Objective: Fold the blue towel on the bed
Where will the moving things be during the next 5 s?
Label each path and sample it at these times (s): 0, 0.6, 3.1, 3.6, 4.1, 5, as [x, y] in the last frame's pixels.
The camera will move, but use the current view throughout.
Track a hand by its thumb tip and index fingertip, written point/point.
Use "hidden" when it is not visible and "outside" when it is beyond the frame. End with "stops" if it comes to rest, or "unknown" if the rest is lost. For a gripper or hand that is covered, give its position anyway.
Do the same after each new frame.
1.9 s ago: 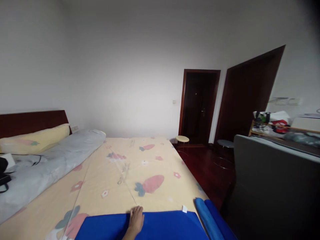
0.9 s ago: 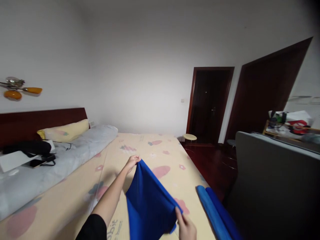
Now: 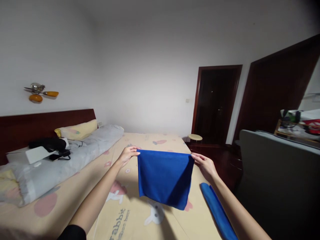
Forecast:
dark blue towel with white tag: [165, 178] [162, 179] [157, 216] [157, 212] [157, 214] [157, 210]
left hand: [141, 153]/[140, 149] [137, 156]/[136, 156] outside [153, 239]/[155, 228] outside/[136, 230] [150, 223]/[152, 209]
right hand: [192, 155]/[191, 154] [187, 159]/[188, 160] outside [161, 239]/[154, 232] unknown

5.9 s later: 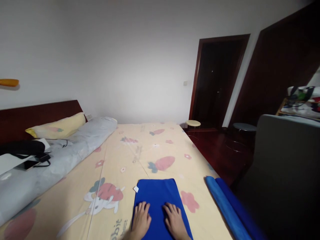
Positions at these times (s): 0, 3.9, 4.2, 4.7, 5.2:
dark blue towel with white tag: [158, 209] [161, 218] [160, 217] [161, 220] [160, 224]
left hand: [147, 216]/[149, 205] outside/[146, 239] outside outside outside
right hand: [167, 219]/[163, 207] outside unknown

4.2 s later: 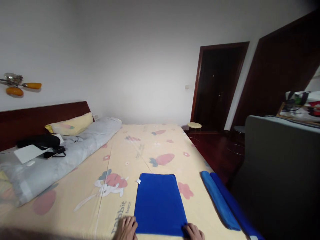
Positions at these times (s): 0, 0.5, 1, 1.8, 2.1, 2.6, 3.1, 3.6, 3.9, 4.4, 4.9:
dark blue towel with white tag: [159, 202] [160, 203] [159, 206] [160, 207] [159, 207] [158, 208] [159, 207] [159, 208] [158, 207] [158, 215] [158, 212]
left hand: [133, 232]/[137, 225] [128, 231]/[136, 229] [128, 225]/[133, 220] [134, 230]/[139, 222] [131, 237]/[139, 225] [130, 222]/[135, 217] [152, 234]/[155, 217] [134, 230]/[140, 216] [131, 227]/[139, 222] [126, 233]/[133, 224] [129, 221]/[133, 210]

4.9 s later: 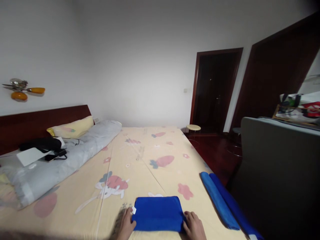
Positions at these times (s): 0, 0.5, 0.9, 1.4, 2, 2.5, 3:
left hand: [130, 223]/[134, 212] [151, 234]/[153, 217] [134, 230]/[138, 214] [130, 230]/[136, 221] [133, 219]/[135, 210] [153, 228]/[159, 211] [134, 230]/[142, 213]
right hand: [184, 219]/[183, 214] [165, 229]/[160, 219] [184, 230]/[178, 216] [185, 228]/[180, 219] [182, 214]/[181, 208] [160, 224]/[156, 214] [178, 225]/[173, 214]

